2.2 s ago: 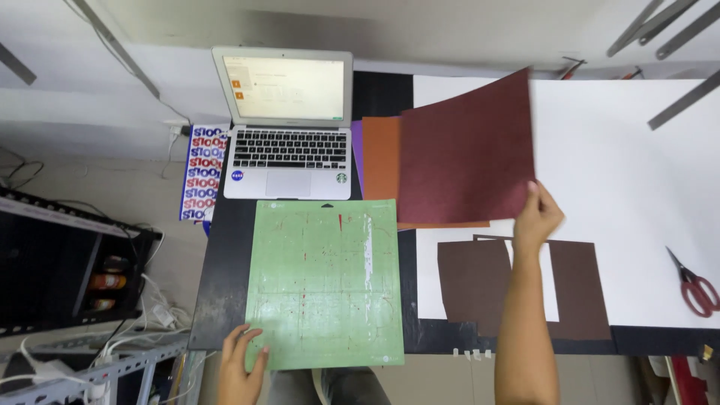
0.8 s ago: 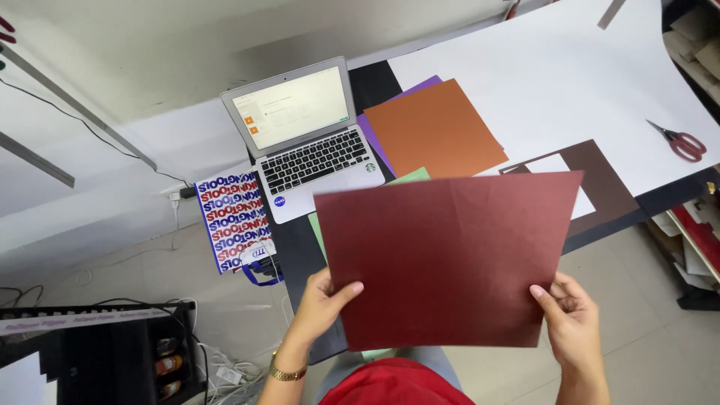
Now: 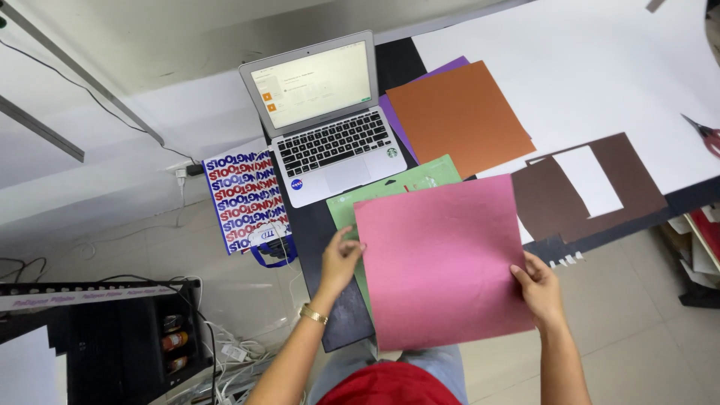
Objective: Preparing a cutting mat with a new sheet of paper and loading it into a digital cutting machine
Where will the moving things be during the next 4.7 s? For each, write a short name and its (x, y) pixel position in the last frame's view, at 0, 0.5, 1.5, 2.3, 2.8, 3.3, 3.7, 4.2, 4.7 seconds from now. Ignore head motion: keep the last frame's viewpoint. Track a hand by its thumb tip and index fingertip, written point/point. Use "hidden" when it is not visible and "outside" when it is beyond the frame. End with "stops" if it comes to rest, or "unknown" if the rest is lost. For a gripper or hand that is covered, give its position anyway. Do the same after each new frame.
shiny maroon-pink paper sheet: (443, 261) (417, 249) (411, 245) (411, 238) (412, 237) (412, 238) (413, 240) (403, 231) (397, 232)
left hand: (362, 245)/(352, 228) (353, 252)/(346, 234) (350, 245)/(339, 222) stops
right hand: (512, 266)/(515, 249) (476, 241)/(484, 231) (473, 241)/(481, 223) (476, 236)/(480, 217) (473, 237)/(478, 219) (472, 237)/(477, 217) (471, 237)/(466, 221) (346, 192)/(348, 170) (344, 189)/(342, 179)

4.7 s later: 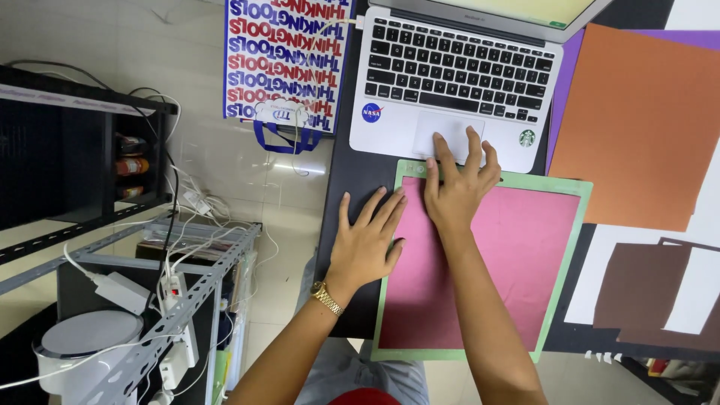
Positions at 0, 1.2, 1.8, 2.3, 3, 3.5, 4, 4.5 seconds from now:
left hand: (403, 239)/(407, 198) (403, 239)/(406, 199) (404, 240)/(407, 201) (406, 241)/(409, 202) (405, 240)/(408, 201) (406, 241)/(408, 203) (405, 240)/(407, 200) (431, 254)/(441, 213)
right hand: (433, 156)/(437, 136) (445, 158)/(462, 134) (510, 216)/(531, 197) (430, 161)/(441, 137) (464, 194)/(484, 172) (519, 235)/(546, 218) (518, 231)/(540, 212) (510, 231)/(534, 208)

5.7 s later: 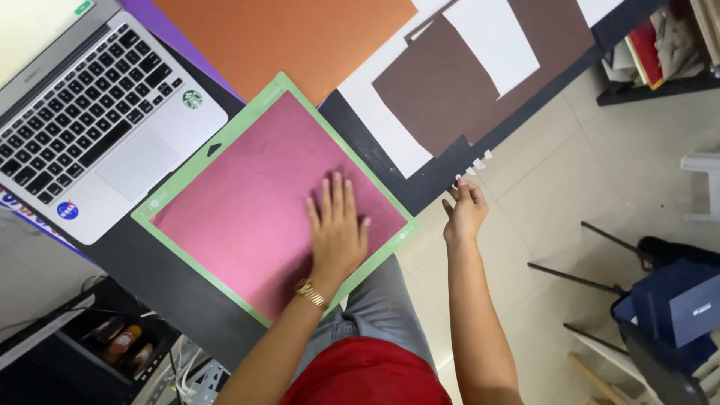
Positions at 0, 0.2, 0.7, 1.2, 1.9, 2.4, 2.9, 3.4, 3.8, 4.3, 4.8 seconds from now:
shiny maroon-pink paper sheet: (281, 208) (279, 207) (280, 208) (279, 207) (282, 207) (280, 226) (276, 232) (276, 235) (276, 232) (278, 236) (291, 250)
green cutting mat: (279, 207) (278, 206) (279, 206) (279, 205) (282, 205) (277, 223) (271, 230) (270, 232) (270, 230) (274, 234) (284, 250)
small white tape piece: (459, 179) (429, 208) (410, 226) (411, 225) (390, 275) stops
small white tape piece: (470, 171) (470, 171) (470, 171) (470, 171) (469, 174) (413, 158) (302, 121) (300, 122) (311, 134) stops
small white tape piece: (478, 164) (478, 164) (478, 164) (478, 164) (478, 164) (478, 164) (478, 164) (478, 164) (478, 164) (476, 166) (373, 153)
left hand: (370, 219)/(349, 181) (388, 223)/(356, 181) (387, 223)/(357, 181) (387, 223)/(357, 181) (387, 227)/(356, 185) (367, 227)/(351, 193) (341, 173)/(325, 141) (339, 172)/(325, 140) (339, 174)/(325, 139) (344, 179)/(331, 145) (263, 238)/(241, 207)
right hand: (460, 182)/(456, 182) (432, 210)/(432, 210) (407, 230)/(411, 230) (404, 227)/(416, 229) (463, 186)/(457, 189) (415, 160)/(412, 160) (310, 126)/(314, 124) (313, 124)/(329, 122) (319, 116)/(330, 117) (479, 158)/(479, 163) (374, 151)/(374, 151)

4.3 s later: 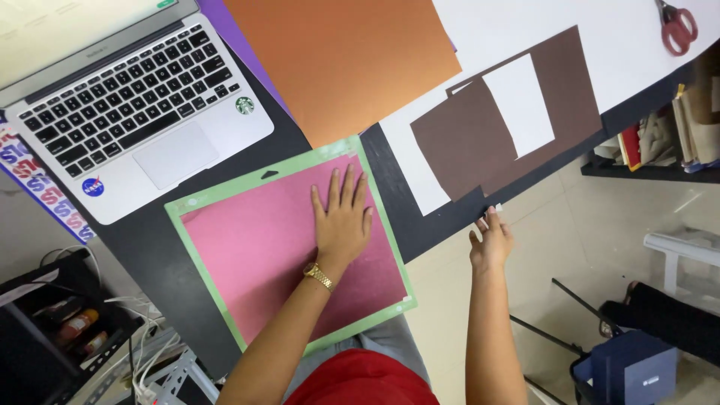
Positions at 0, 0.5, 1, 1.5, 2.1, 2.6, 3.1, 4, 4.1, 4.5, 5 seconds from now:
shiny maroon-pink paper sheet: (298, 250) (319, 259) (331, 251) (334, 251) (331, 255) (318, 247) (321, 240) stops
green cutting mat: (297, 247) (318, 257) (330, 249) (333, 248) (330, 252) (317, 245) (320, 238) stops
small white tape piece: (487, 215) (407, 188) (197, 218) (199, 214) (198, 219) (192, 230) stops
small white tape piece: (498, 208) (498, 208) (498, 208) (498, 208) (498, 208) (500, 204) (507, 210) (282, 358) (283, 357) (285, 352) (293, 368)
left hand: (371, 206)/(365, 173) (283, 248)/(269, 215) (255, 253)/(230, 225) (257, 251)/(236, 224) (256, 256)/(236, 228) (253, 260)/(222, 235) (283, 325)/(283, 291) (289, 346)/(284, 293) stops
right hand: (492, 208)/(489, 212) (405, 186)/(406, 187) (205, 216)/(202, 213) (207, 212)/(213, 190) (214, 212)/(218, 169) (507, 203)/(509, 214) (506, 216)/(504, 214) (280, 356)/(282, 356) (281, 355)/(283, 356) (284, 351)/(289, 358) (290, 369)/(292, 363)

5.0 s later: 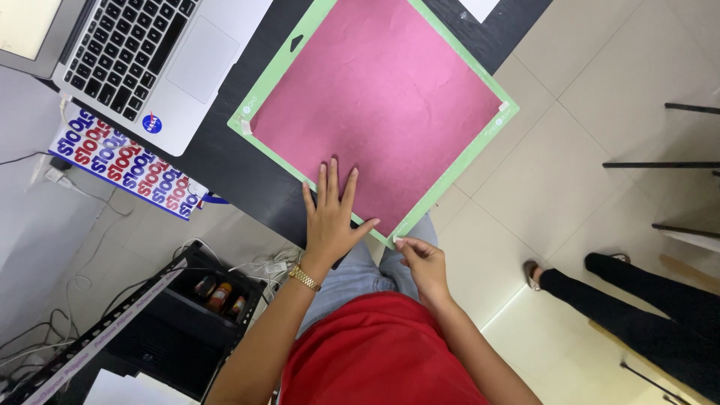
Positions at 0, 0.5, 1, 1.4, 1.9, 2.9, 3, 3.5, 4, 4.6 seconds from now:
shiny maroon-pink paper sheet: (377, 110) (378, 112) (377, 112) (378, 114) (378, 113) (378, 113) (378, 112) (379, 112) (376, 115) (384, 129)
green cutting mat: (375, 109) (376, 110) (375, 111) (376, 113) (375, 112) (375, 112) (376, 110) (377, 111) (374, 113) (382, 127)
small white tape piece: (397, 240) (387, 238) (384, 236) (386, 238) (394, 240) (392, 237) (388, 236) (388, 237) (389, 244) (419, 231)
left hand: (381, 220)/(358, 170) (377, 248)/(373, 249) (381, 232)/(390, 239) (381, 231)/(388, 237) (389, 251)/(385, 251) (383, 245)/(371, 247) (380, 226)/(379, 235) (384, 231)/(387, 240) (384, 243)/(384, 244) (371, 251)/(368, 234)
right hand: (396, 243)/(396, 239) (388, 242)/(388, 239) (386, 241)/(388, 242) (386, 241)/(393, 248) (398, 242)/(396, 242) (393, 240)/(396, 241) (391, 238)/(393, 238) (386, 241)/(390, 243) (393, 244)/(413, 244) (492, 115)/(490, 121)

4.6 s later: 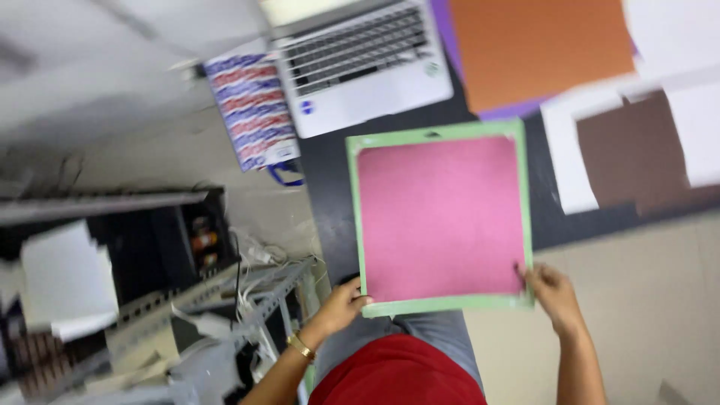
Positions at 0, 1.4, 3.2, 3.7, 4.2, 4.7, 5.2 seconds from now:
shiny maroon-pink paper sheet: (441, 220) outside outside outside outside outside outside
green cutting mat: (441, 218) outside outside outside outside outside outside
left hand: (372, 298)/(377, 284) outside outside outside outside outside outside
right hand: (526, 270)/(521, 273) outside outside outside outside outside outside

